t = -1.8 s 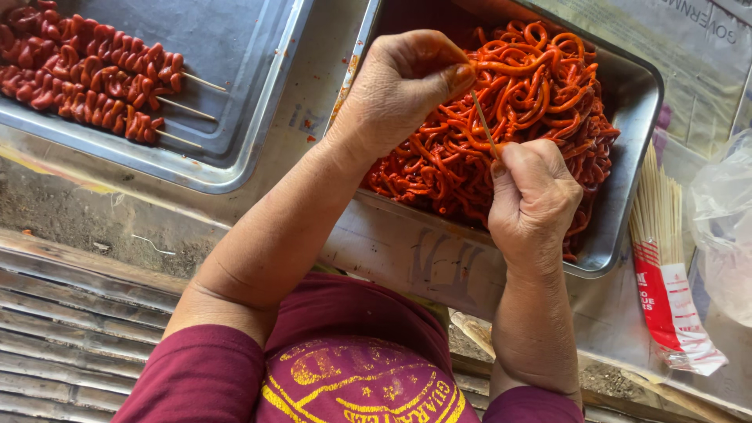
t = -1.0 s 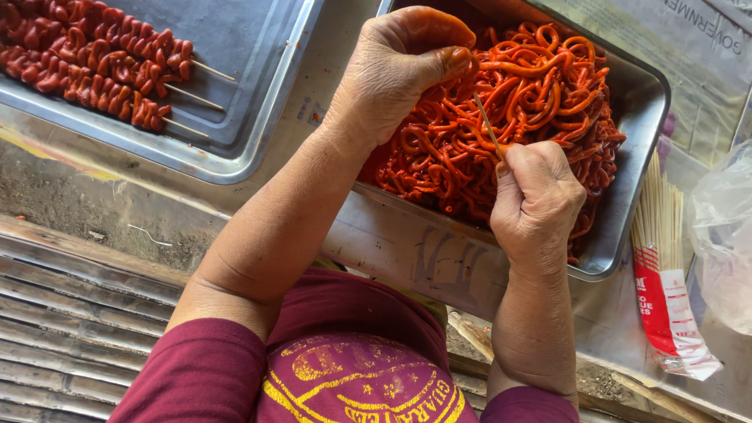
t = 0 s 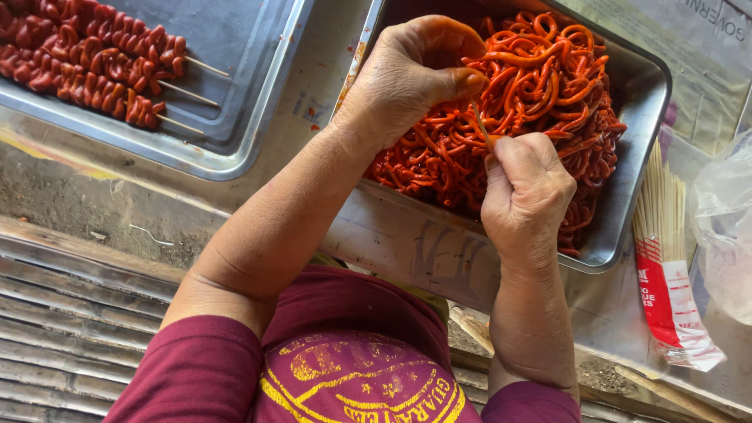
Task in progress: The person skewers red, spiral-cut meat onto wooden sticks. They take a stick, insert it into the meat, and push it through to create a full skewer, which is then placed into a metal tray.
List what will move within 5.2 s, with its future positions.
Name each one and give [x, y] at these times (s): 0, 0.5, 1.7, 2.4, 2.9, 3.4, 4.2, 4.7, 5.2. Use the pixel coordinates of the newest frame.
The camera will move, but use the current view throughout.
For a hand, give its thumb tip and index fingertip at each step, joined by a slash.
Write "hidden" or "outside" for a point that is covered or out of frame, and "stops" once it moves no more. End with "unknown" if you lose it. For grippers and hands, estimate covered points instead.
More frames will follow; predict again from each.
wooden skewer stick: [482, 125] [492, 118] [495, 121] [489, 126] [485, 127] [485, 128] [508, 113] [492, 121] [491, 123]
red marinated meat strand: [476, 85] [475, 67] [479, 64] [469, 71] [470, 76] [470, 80] [485, 69] [477, 61] [478, 67]
left hand: [484, 77]/[483, 49] [459, 36]/[473, 39] [471, 32]/[475, 19] [455, 43]/[459, 24] [469, 53]/[470, 32] [470, 57]/[471, 40] [474, 60]/[485, 63] [457, 37]/[477, 36] [465, 46]/[477, 41]
right hand: [492, 150]/[494, 144] [500, 146]/[504, 139] [498, 154]/[505, 153] [496, 151]/[503, 151] [493, 151]/[499, 152] [494, 152]/[500, 153] [510, 144]/[513, 141] [497, 149]/[502, 147] [496, 151]/[502, 149]

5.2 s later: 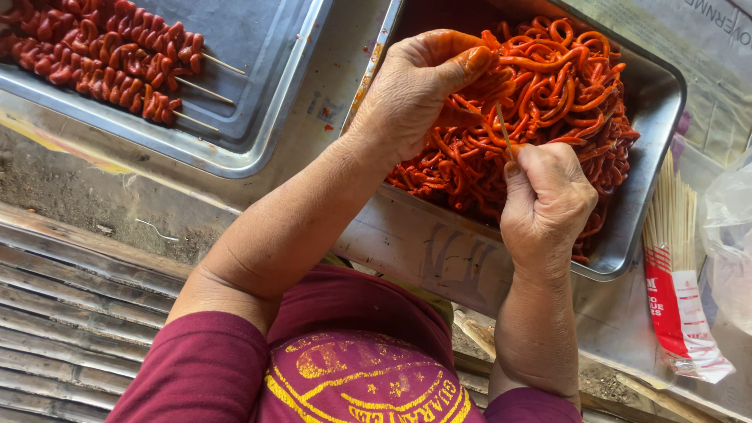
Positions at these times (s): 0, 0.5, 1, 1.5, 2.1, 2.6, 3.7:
wooden skewer stick: [504, 129] [502, 128] [502, 130] [500, 131] [501, 129] [499, 73] [574, 92]
red marinated meat strand: [493, 73] [495, 77] [495, 80] [488, 79] [494, 82] [510, 113] [571, 127]
left hand: [481, 52]/[493, 47] [482, 64]/[491, 49] [484, 58]/[495, 49] [479, 49]/[482, 47] [482, 59]/[490, 46] [506, 91]/[515, 81] [463, 100]/[463, 88]
right hand: [508, 157]/[514, 156] [506, 157]/[512, 155] [507, 155]/[513, 156] [504, 154]/[513, 156] [504, 155]/[509, 154] [509, 140]/[506, 138] [571, 152]/[569, 151]

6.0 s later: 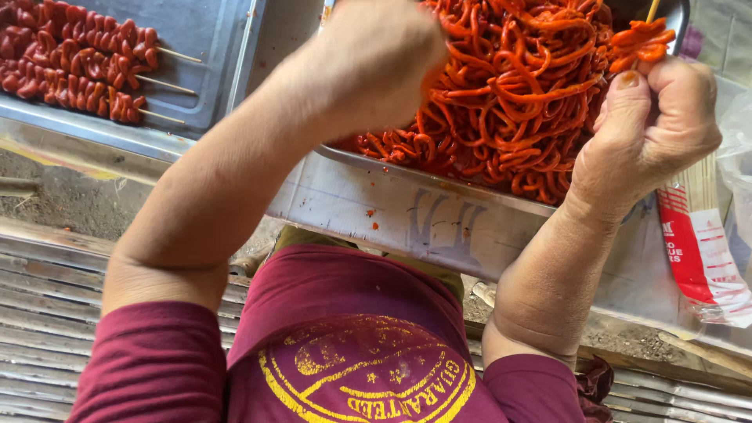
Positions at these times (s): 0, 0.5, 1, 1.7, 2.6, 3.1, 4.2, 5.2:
wooden skewer stick: [649, 21] [619, 15] [607, 21] [595, 21] [454, 36] [446, 40] [450, 44] [448, 36]
red marinated meat strand: [639, 45] [612, 45] [600, 55] [592, 57] [487, 99] [480, 99] stops
red marinated meat strand: hidden hidden hidden [458, 87] outside outside outside outside
left hand: [399, 71]/[404, 75] [419, 83]/[409, 78] [479, 25]/[484, 6] [439, 91]/[423, 81] outside outside outside outside
right hand: [638, 75]/[628, 90] [608, 84]/[602, 67] [601, 91]/[592, 83] [591, 98]/[585, 84] [501, 109]/[505, 118] [492, 110]/[495, 116] [485, 110]/[490, 113] [482, 109]/[489, 114]

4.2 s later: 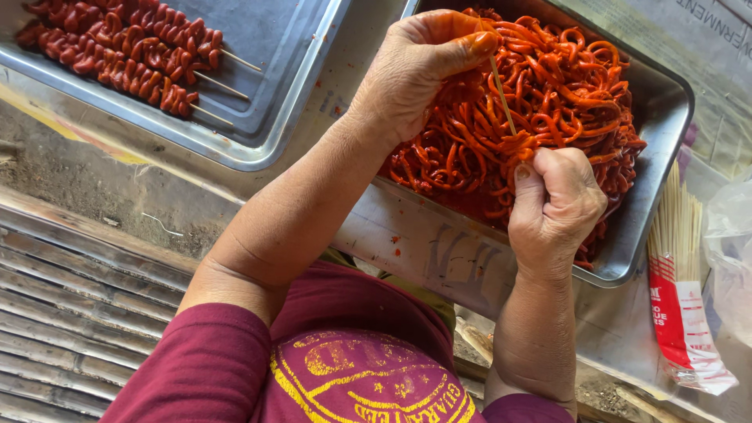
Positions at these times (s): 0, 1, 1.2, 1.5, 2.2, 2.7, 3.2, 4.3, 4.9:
wooden skewer stick: [504, 101] [503, 95] [503, 97] [500, 100] [504, 106] [514, 98] [500, 106] [497, 111] [524, 85]
red marinated meat strand: [484, 49] [473, 19] [471, 15] [471, 29] [483, 41] [489, 38] [470, 43] [472, 57] [508, 47]
left hand: [487, 39]/[491, 33] [466, 17]/outside [461, 8]/outside [460, 14]/[468, 9] [463, 26]/[475, 14] [475, 46]/[491, 22] [452, 33]/[465, 8] [463, 41]/[475, 33] [472, 19]/[472, 10]

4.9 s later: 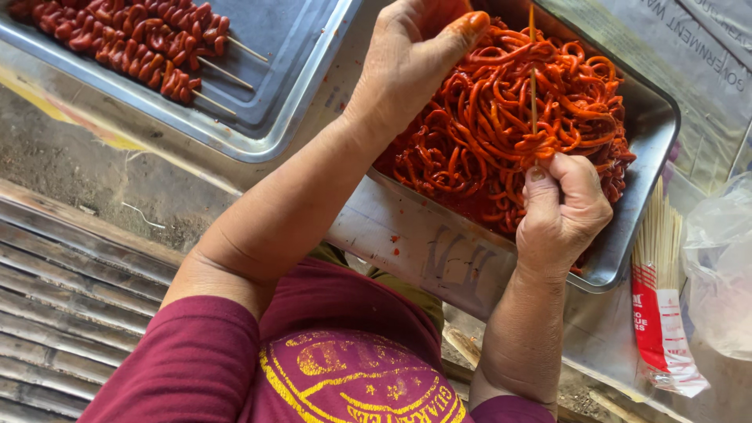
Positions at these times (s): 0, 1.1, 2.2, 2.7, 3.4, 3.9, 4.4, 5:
wooden skewer stick: [533, 92] [502, 123] [499, 121] [498, 122] [496, 89] [505, 72] [498, 76] [492, 76]
red marinated meat strand: [536, 148] [512, 156] [511, 157] [508, 158] [504, 158] [513, 146] [510, 149] [506, 147]
red marinated meat strand: [523, 53] [479, 49] [484, 50] [485, 73] [499, 114] [511, 118] [507, 117] [504, 121]
left hand: [491, 22]/[490, 13] [467, 21]/[484, 29] [473, 26]/[484, 32] [485, 50]/[493, 50] [507, 104]/[507, 102] [505, 125]/[509, 103] [504, 137]/[513, 108] [502, 107]/[513, 104]
right hand: [534, 162]/[534, 162] [517, 169]/[522, 171] [521, 169]/[525, 170] [512, 169]/[520, 168] [505, 171]/[509, 171] [506, 167]/[510, 160] [503, 162]/[510, 163] [503, 161]/[508, 160]

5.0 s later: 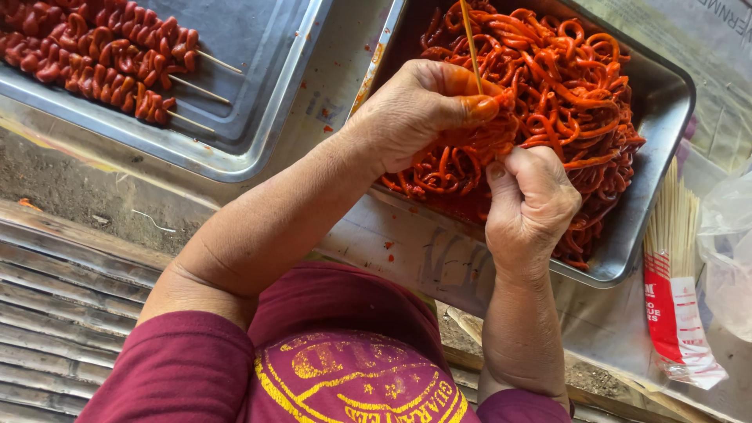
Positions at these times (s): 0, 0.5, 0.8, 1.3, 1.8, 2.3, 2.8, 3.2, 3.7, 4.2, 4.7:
wooden skewer stick: [476, 71] [607, 101] [596, 106] [726, 103] [628, 85] [577, 87] [540, 90] [513, 95] [508, 101] [512, 102] [511, 111]
red marinated meat strand: [495, 145] [601, 156] [591, 152] [702, 165] [614, 154] [575, 162] [551, 168] [539, 167] stops
red marinated meat strand: [491, 118] [604, 129] [596, 127] [712, 130] [621, 127] [577, 135] [550, 141] [532, 144] [526, 146] stops
red marinated meat strand: hidden hidden hidden [505, 74] [525, 82] [500, 79] [466, 63] [457, 39] [474, 45] [484, 43] [492, 54]
left hand: [488, 104]/[501, 99] [424, 132]/[431, 133] [418, 153]/[427, 157] [514, 101]/[511, 81] [529, 68]/[548, 49] [494, 74]/[510, 44] [479, 41]/[476, 36] [463, 21]/[463, 19] [474, 21]/[466, 0] [478, 31]/[473, 12] [496, 39]/[501, 25]
right hand: [492, 160]/[497, 159] [593, 171]/[592, 176] [590, 174]/[590, 172] [685, 175]/[680, 190] [608, 167]/[603, 180] [573, 176]/[577, 178] [552, 178]/[559, 184] [540, 181]/[550, 187] [538, 181]/[546, 185] stops

